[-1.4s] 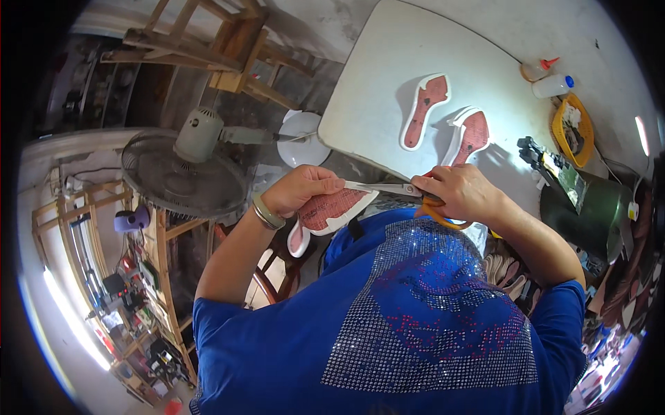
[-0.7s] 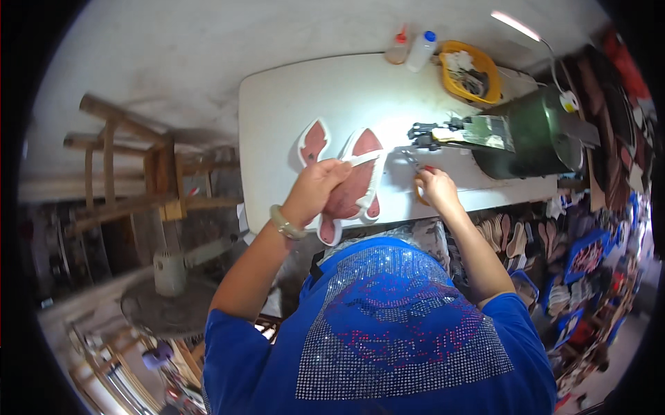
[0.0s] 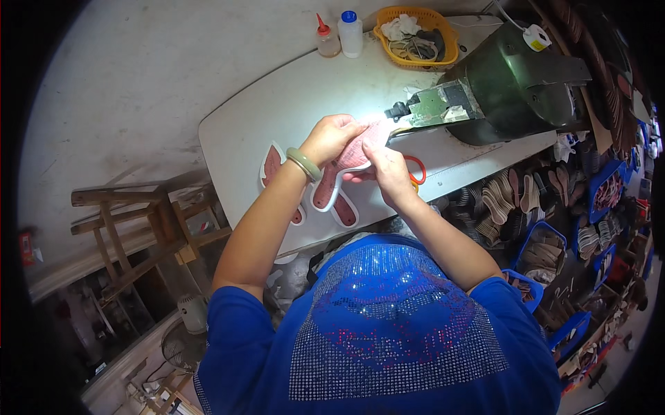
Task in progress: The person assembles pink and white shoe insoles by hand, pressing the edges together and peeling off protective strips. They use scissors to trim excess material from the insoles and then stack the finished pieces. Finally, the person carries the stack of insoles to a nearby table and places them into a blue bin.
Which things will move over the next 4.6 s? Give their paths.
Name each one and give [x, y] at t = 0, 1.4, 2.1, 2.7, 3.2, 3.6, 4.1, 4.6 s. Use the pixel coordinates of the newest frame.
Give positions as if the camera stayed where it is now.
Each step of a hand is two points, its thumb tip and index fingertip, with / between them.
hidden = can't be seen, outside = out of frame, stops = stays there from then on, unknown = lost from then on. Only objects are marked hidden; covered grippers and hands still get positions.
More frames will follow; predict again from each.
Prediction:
pink insole with white edging: [349, 158] [274, 211] [267, 198] stops
pink insole with white edging: [342, 206] [337, 178] [341, 180] [329, 185] [308, 193] [308, 183] [358, 167] [375, 166]
left hand: [362, 125]/[362, 136] [265, 176]/[279, 177] [331, 194]/[330, 191] [294, 207]/[318, 193] [294, 214]/[314, 196] [307, 198]/[325, 183] [351, 178]/[364, 172] [370, 162]/[363, 152]
right hand: [366, 144]/[352, 151] [338, 176]/[350, 170] [328, 174]/[326, 175] [327, 228]/[318, 208] [345, 184]/[339, 171] [329, 182]/[330, 169] [380, 167]/[385, 131] [404, 174]/[396, 183]

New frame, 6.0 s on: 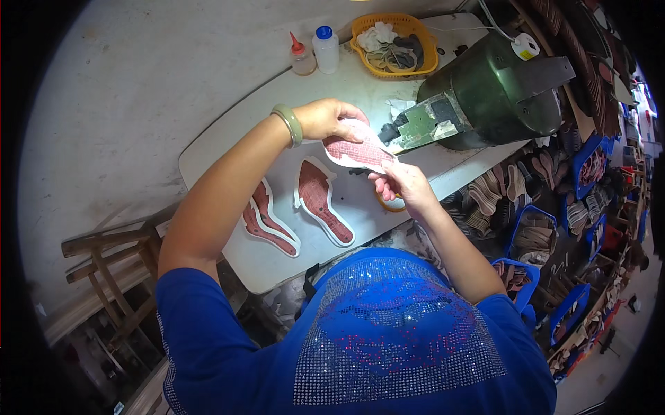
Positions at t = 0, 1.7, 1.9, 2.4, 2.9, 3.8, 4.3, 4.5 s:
pink insole with white edging: [355, 150] [369, 186] [372, 182] [353, 186] [344, 233] [256, 211] [264, 229] [264, 229]
pink insole with white edging: [320, 203] [320, 203] [320, 203] [320, 203] [320, 203] [319, 196] [318, 189] [316, 185]
left hand: [360, 141]/[367, 129] [365, 172]/[355, 151] [368, 164]/[354, 142] [350, 163]/[350, 148] [337, 211]/[353, 193] [287, 219]/[269, 207] [313, 204]/[317, 207] [309, 200]/[313, 200]
right hand: [387, 163]/[373, 177] [388, 176]/[378, 178] [369, 202]/[362, 194] [365, 205]/[361, 203] [354, 231]/[369, 234] [319, 209]/[326, 197] [306, 201]/[313, 190] [305, 199]/[310, 191]

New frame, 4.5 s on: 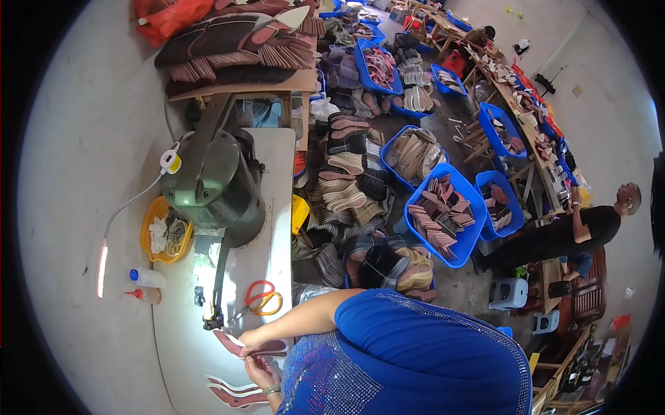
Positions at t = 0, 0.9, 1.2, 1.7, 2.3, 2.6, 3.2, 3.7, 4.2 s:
pink insole with white edging: [238, 345] [203, 352] [208, 342] [203, 343] [201, 353] [208, 355] [221, 351] [228, 339] [229, 350]
left hand: [245, 357]/[248, 354] [197, 371]/[197, 349] [205, 360]/[204, 337] [201, 364]/[201, 339] [207, 378]/[199, 344] [207, 383]/[192, 352] [217, 379]/[211, 341] [229, 356]/[228, 319] [239, 357]/[229, 336]
right hand: [243, 358]/[243, 351] [239, 365]/[233, 353] [242, 364]/[233, 343] [237, 364]/[225, 337] [245, 384]/[221, 369] [254, 388]/[232, 373] [259, 378]/[237, 357] [265, 362]/[248, 347] [242, 315]/[236, 321]

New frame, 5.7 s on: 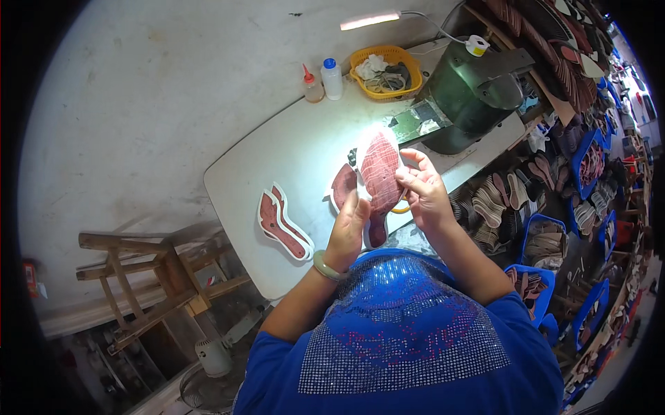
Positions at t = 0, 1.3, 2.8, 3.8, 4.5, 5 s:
pink insole with white edging: [380, 182] [377, 162] [349, 153] [363, 172] [370, 162] [346, 199]
left hand: [363, 197]/[378, 189] [379, 161]/[373, 134] [348, 147]/[350, 145] [361, 159]/[355, 150] [365, 146]/[352, 134] [340, 188]/[349, 175]
right hand: [400, 172]/[401, 152] [402, 178]/[392, 189] [375, 148]/[378, 164] [379, 146]/[379, 162] [375, 185]/[372, 186] [363, 195]/[356, 191]

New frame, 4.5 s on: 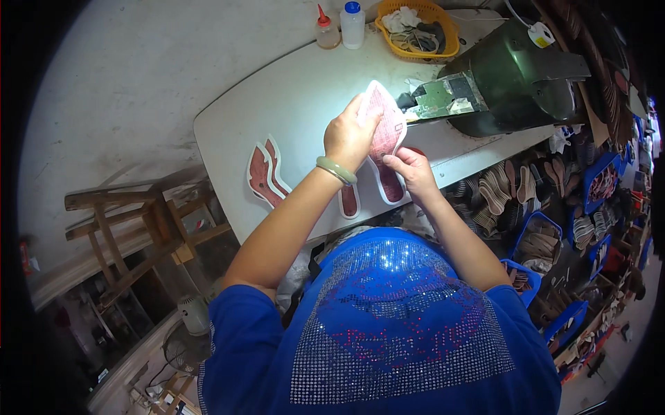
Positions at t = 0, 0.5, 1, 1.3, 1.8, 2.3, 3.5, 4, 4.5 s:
pink insole with white edging: [384, 135] [349, 179] [340, 202] [341, 209] [341, 212] [276, 190] stops
pink insole with white edging: [349, 197] [349, 197] [349, 197] [349, 197] [349, 197] [348, 170] [350, 195] [327, 192] [308, 194]
left hand: [381, 113]/[368, 95] [343, 159]/[356, 144] [334, 184]/[360, 168] [334, 194]/[355, 180] [345, 198]/[353, 189] [275, 174]/[257, 162] [305, 200]/[361, 189] [328, 210]/[337, 182] [311, 205]/[320, 176]
right hand: [384, 159]/[380, 158] [369, 176]/[362, 168] [344, 179]/[334, 170] [347, 191]/[331, 186] [352, 190]/[343, 185] [357, 162]/[356, 161] [369, 208]/[356, 193] [362, 211]/[353, 179] [364, 167]/[357, 165]

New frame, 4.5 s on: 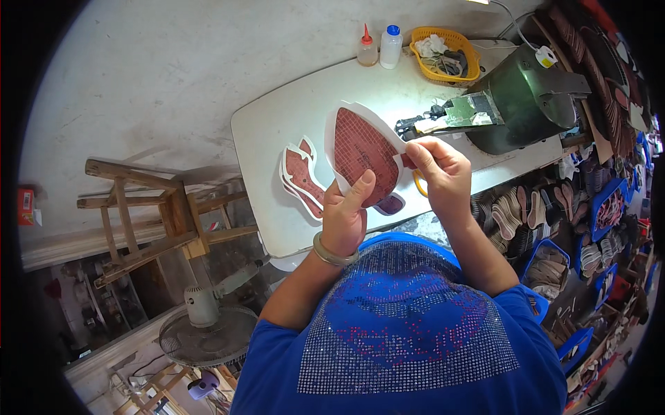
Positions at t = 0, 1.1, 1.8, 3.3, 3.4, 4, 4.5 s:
pink insole with white edging: [366, 161] [407, 160] [421, 142] [398, 119] [398, 120] [403, 141] [417, 148]
left hand: [365, 173]/[373, 153] [403, 175]/[404, 164] [423, 142]/[416, 114] [399, 115]/[399, 112] [398, 115]/[398, 113] [405, 135]/[399, 126] [417, 140]/[410, 123]
right hand: [410, 149]/[403, 148] [418, 165]/[420, 138] [439, 163]/[427, 175] [423, 124]/[421, 141] [423, 124]/[421, 140] [426, 124]/[426, 144] [431, 140]/[425, 154]

